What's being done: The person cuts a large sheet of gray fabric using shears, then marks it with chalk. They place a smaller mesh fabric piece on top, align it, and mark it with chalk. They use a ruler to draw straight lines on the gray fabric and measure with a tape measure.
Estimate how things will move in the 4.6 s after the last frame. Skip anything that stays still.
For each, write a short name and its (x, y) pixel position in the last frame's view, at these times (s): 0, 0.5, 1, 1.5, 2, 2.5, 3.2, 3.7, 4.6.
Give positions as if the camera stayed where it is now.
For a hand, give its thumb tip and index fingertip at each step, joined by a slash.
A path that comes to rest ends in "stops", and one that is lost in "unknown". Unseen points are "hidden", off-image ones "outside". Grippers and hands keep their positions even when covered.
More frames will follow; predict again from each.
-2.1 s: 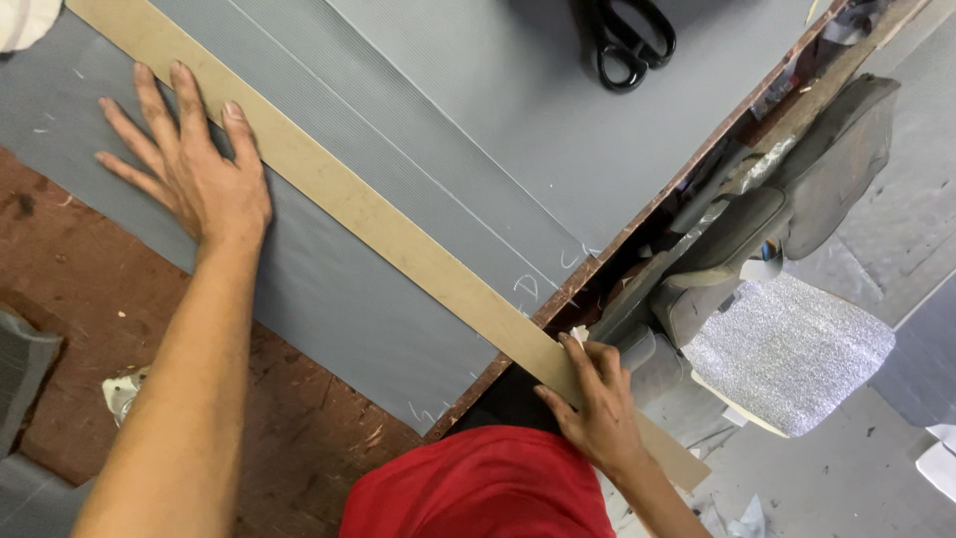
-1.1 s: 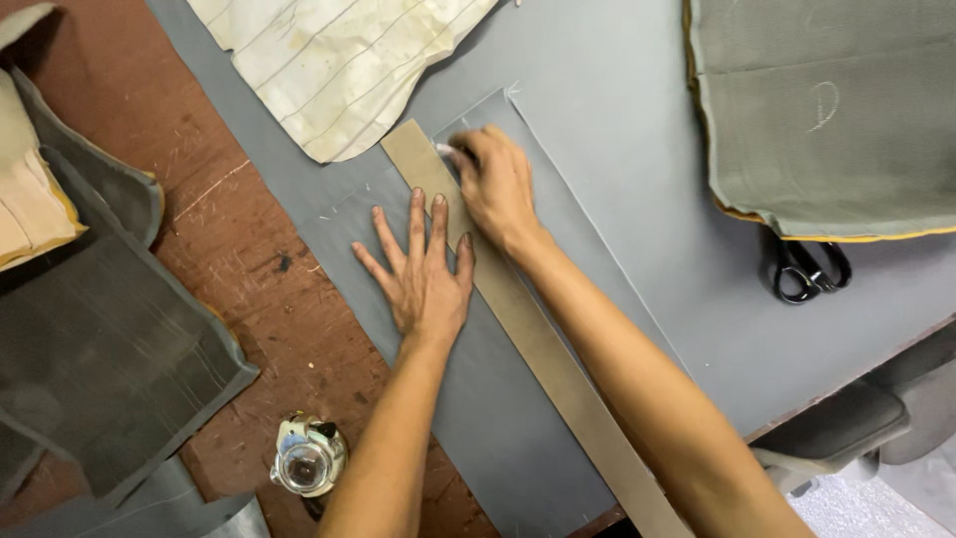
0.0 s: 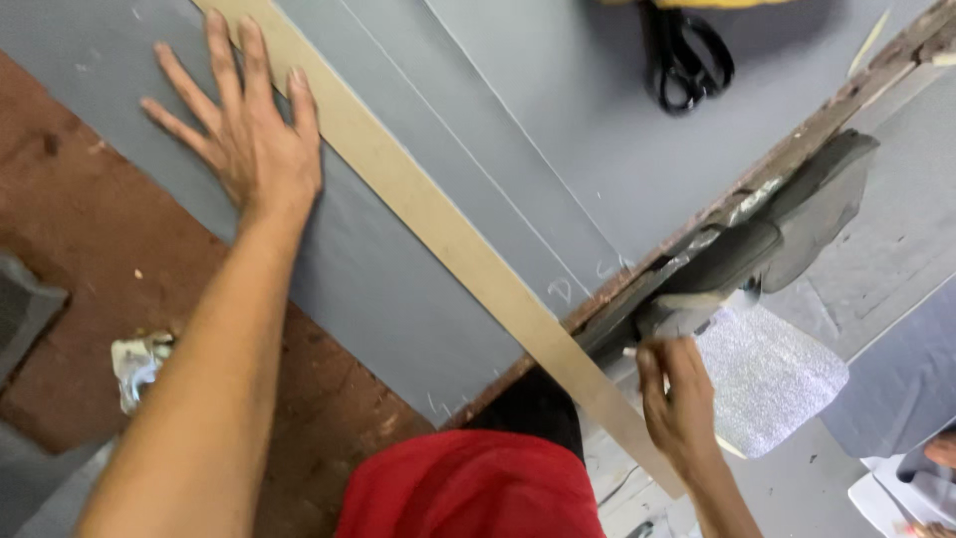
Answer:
long tan ruler: (441, 232) (431, 262) (422, 241) (408, 223) (414, 229) (443, 265) (429, 241) (412, 240) (411, 217)
small white chalk: (630, 353) (586, 359) (584, 357) (588, 357) (594, 370) (591, 362) (615, 342) (270, 38) (540, 316)
left hand: (301, 78)/(252, 22) (284, 114)/(230, 59) (281, 86)/(244, 28) (281, 82)/(222, 17) (291, 83)/(245, 25) (303, 92)/(244, 27) (295, 97)/(241, 41) (275, 118)/(242, 59) (250, 80)/(213, 13)
right hand: (644, 357)/(644, 356) (601, 359)/(601, 351) (598, 359)/(594, 352) (602, 361)/(597, 355) (609, 374)/(601, 369) (606, 377)/(606, 367) (623, 346)/(624, 337) (283, 45)/(277, 21) (563, 352)/(554, 336)

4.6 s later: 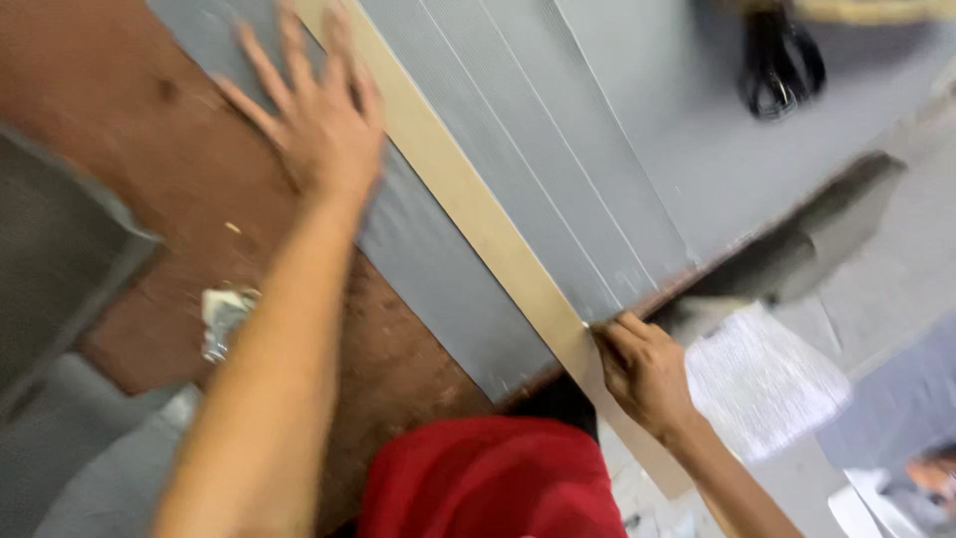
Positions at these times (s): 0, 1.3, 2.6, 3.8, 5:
long tan ruler: (485, 224) (478, 247) (452, 245) (476, 257) (443, 238)
small white chalk: (589, 326) (616, 372) (603, 388) (620, 399) (299, 10)
left hand: (363, 87)/(337, 23) (362, 108)/(321, 51) (357, 120)/(322, 66) (371, 120)/(334, 65) (345, 132)/(310, 75)
right hand: (608, 361)/(602, 346) (580, 411)/(606, 369) (568, 427)/(593, 385) (582, 437)/(609, 391) (320, 13)/outside

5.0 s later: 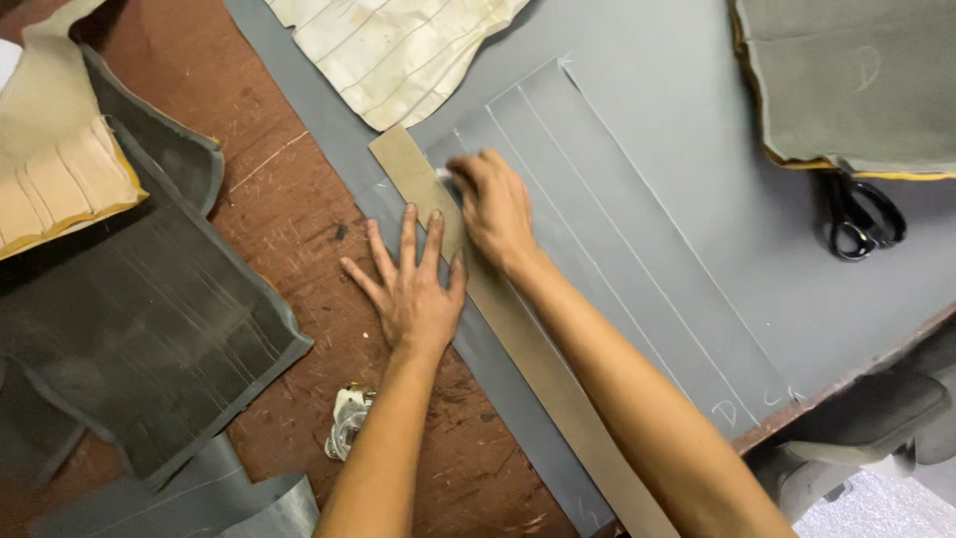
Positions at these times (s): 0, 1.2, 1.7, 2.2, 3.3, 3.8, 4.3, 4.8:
long tan ruler: (530, 347) (548, 366) (542, 391) (523, 381) (519, 382) (539, 392) (530, 394) (525, 384)
small white chalk: (444, 173) (730, 515) (684, 531) (684, 527) (660, 518) (673, 521) (676, 533) (674, 537)
left hand: (460, 255)/(440, 213) (467, 252)/(444, 209) (448, 248)/(424, 211) (426, 253)/(391, 219) (433, 260)/(423, 215) (439, 266)/(428, 223) (440, 267)/(429, 223) (447, 269)/(434, 225)
right hand: (458, 176)/(455, 164) outside/(724, 519) outside/(679, 530) outside/(674, 523) outside/(652, 512) outside/(669, 526) outside/(668, 530) outside/(664, 534)

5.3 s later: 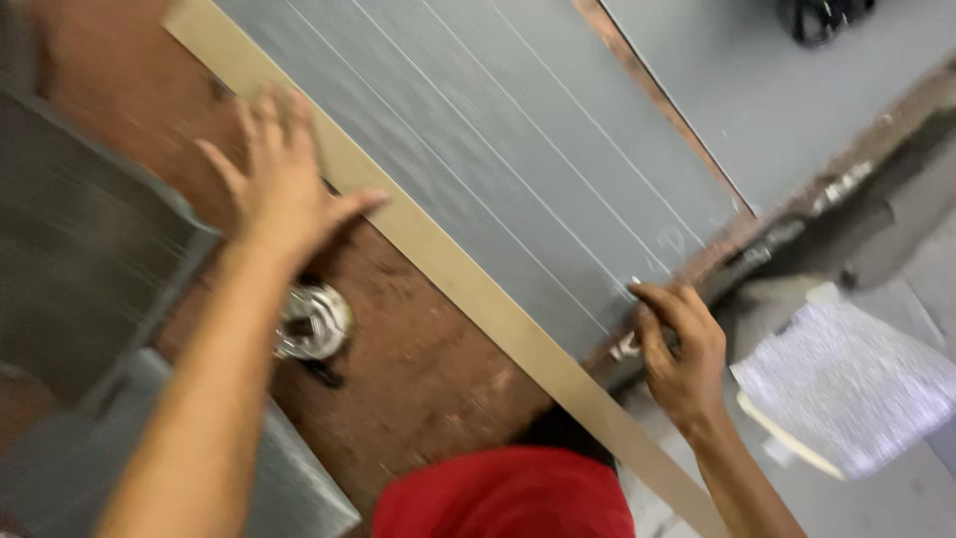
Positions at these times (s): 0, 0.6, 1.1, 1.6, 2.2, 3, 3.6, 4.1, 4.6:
long tan ruler: (448, 269) (364, 212) (393, 244) (472, 290) (607, 282) outside outside stops
small white chalk: (635, 282) (245, 27) (478, 228) (665, 389) (720, 350) outside (757, 26) (733, 32) hidden
gray fabric panel with chalk lines: (515, 142) (515, 142) (515, 142) (515, 142) (515, 142) (498, 168) (500, 143) (604, 88) (626, 107)
left hand: (394, 206)/(297, 97) (392, 210)/(296, 104) (397, 206)/(303, 94) (403, 207)/(304, 87) (450, 268)/(377, 237) (458, 273)/(442, 286) (476, 268)/(435, 264) (586, 122)/(526, 101) (646, 190)/(598, 88)
right hand: (639, 311)/(634, 290) (265, 41)/(263, 33) (552, 335)/(529, 302) (639, 438)/(650, 387) (702, 405)/(716, 351) (860, 0)/outside (743, 67)/(738, 47) (704, 92)/(711, 51) (689, 62)/(651, 83)

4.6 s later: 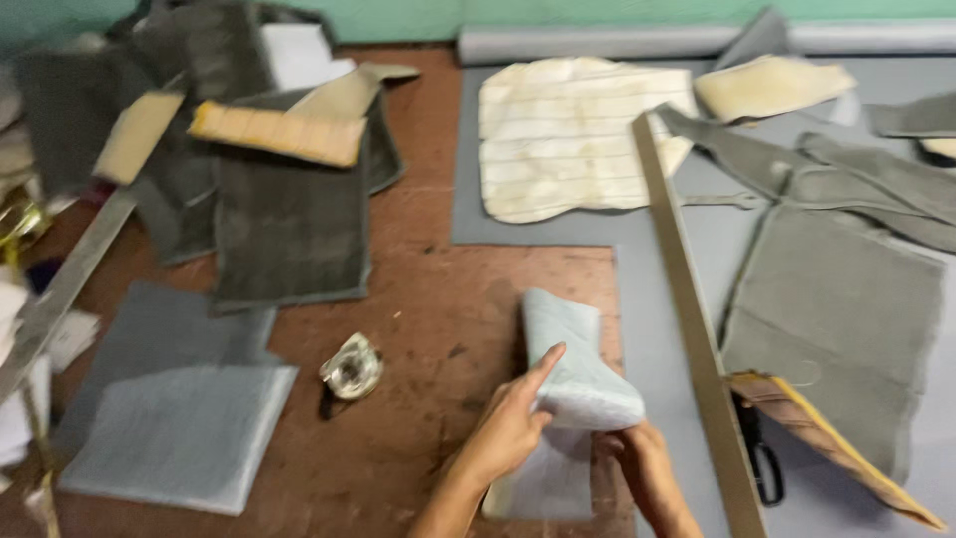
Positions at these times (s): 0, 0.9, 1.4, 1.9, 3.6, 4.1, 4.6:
long tan ruler: (695, 329) (695, 329) (695, 329) (753, 312) outside stops
small white chalk: hidden hidden hidden (805, 483) hidden (923, 436) hidden
gray fabric panel with chalk lines: (572, 392) (218, 351) (318, 430) stops
gray-green mesh piece with yellow foam edge: (829, 344) (829, 344) (829, 344) (829, 344) (410, 160) hidden hidden
black-handled shears: (762, 460) (762, 460) (762, 460) (762, 460) (762, 460) (880, 433) (892, 434)
left hand: (543, 417)/(549, 348) (189, 396)/(147, 393) (340, 352)/(300, 335) (417, 360)/(395, 338) (350, 157)/(312, 138) (576, 340)/(561, 316) (709, 497)/(698, 461)
right hand: (627, 412)/(606, 411) (621, 426)/(625, 420) (616, 423)/(622, 418) (726, 503)/(802, 472) unknown

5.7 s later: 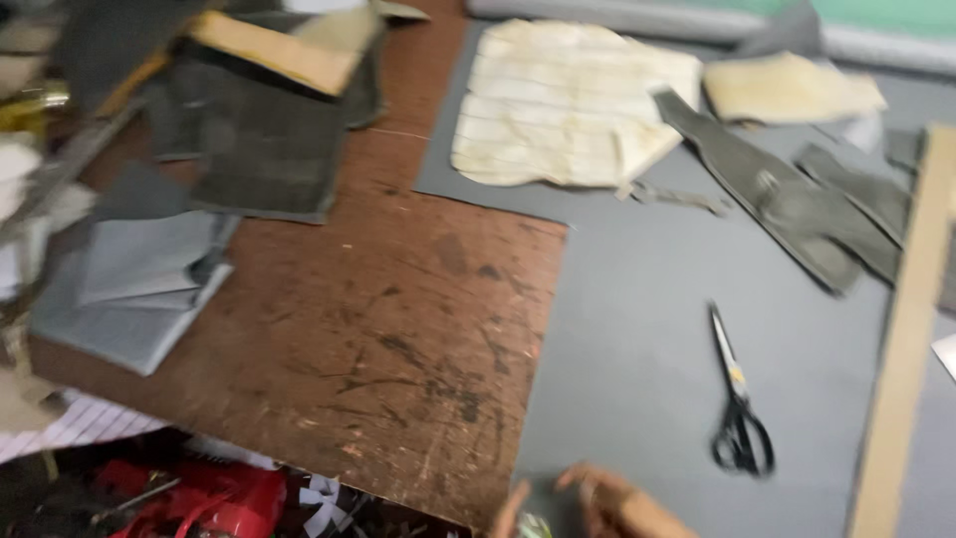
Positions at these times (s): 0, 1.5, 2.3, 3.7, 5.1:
chrome tape measure with yellow blade: (541, 520) outside (527, 485) (544, 483) (553, 492)
left hand: (485, 508)/(466, 464) outside (503, 485)/(497, 484) (514, 482)/(511, 479) (528, 484)/(522, 467)
right hand: (593, 495)/(575, 498) (736, 491)/(737, 480) (722, 536)/(729, 524) outside outside

